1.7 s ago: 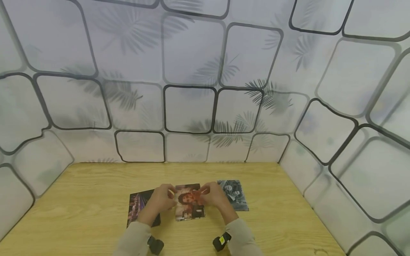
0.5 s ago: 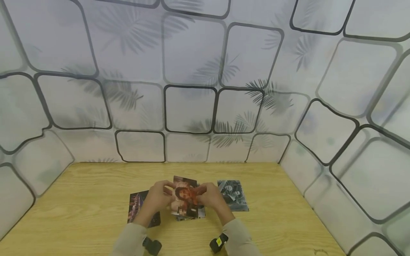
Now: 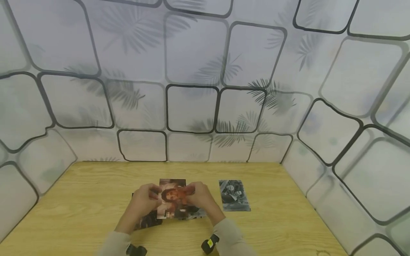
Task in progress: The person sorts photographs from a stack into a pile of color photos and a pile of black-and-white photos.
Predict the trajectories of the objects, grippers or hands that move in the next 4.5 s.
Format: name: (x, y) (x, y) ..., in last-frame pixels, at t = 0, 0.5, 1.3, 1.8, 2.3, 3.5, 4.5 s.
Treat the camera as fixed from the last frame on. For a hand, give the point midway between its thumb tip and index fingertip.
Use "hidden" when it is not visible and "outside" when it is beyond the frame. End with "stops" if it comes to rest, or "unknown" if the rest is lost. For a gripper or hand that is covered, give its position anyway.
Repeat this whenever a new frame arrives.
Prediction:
color portrait photo of a person in red: (172, 198) (156, 203) (144, 208) (144, 209) stops
left hand: (161, 196) (145, 202) (132, 207) (132, 208) (134, 208) (135, 209) (146, 202)
right hand: (184, 194) (167, 197) (156, 202) (155, 203) (157, 204) (158, 204) (167, 199)

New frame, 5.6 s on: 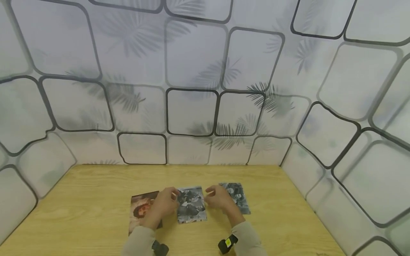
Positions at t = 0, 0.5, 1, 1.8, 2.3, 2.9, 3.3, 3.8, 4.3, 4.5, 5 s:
black-and-white photo of a group scene: (191, 205) (192, 203) (192, 200) (208, 196) (222, 192) (233, 194) (234, 197) stops
left hand: (179, 199) (182, 200) (185, 198) (198, 197) (211, 194) (222, 195) (225, 198) (222, 197) (204, 192) (192, 189) (181, 191)
right hand: (205, 195) (204, 195) (204, 194) (218, 188) (232, 188) (243, 191) (245, 193) (244, 190) (222, 187) (213, 188) (202, 193)

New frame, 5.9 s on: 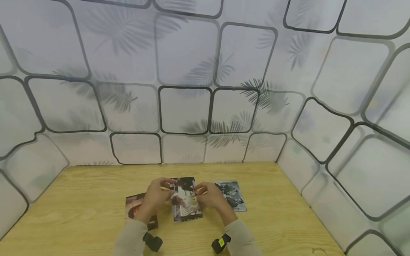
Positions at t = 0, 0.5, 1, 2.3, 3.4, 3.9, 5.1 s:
color photo of a person in white: (184, 197) (166, 201) (143, 210) (140, 214) stops
black-and-white photo of a dark-haired woman: hidden (187, 204) (187, 204) (187, 204) (192, 200) (216, 193) hidden
left hand: (174, 187) (156, 191) (133, 200) (141, 198) (182, 195) (203, 189) unknown
right hand: (195, 193) (178, 197) (158, 205) (168, 196) (203, 191) (224, 184) unknown

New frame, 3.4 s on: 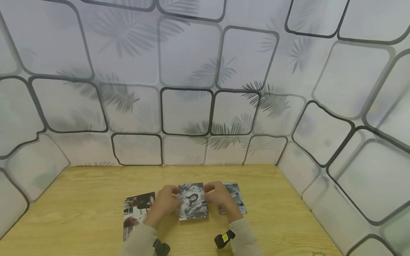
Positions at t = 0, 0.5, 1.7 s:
black-and-white photo of a dark-haired woman: (192, 201) (216, 195) hidden
left hand: (182, 196) (203, 191) unknown
right hand: (203, 192) (225, 186) unknown

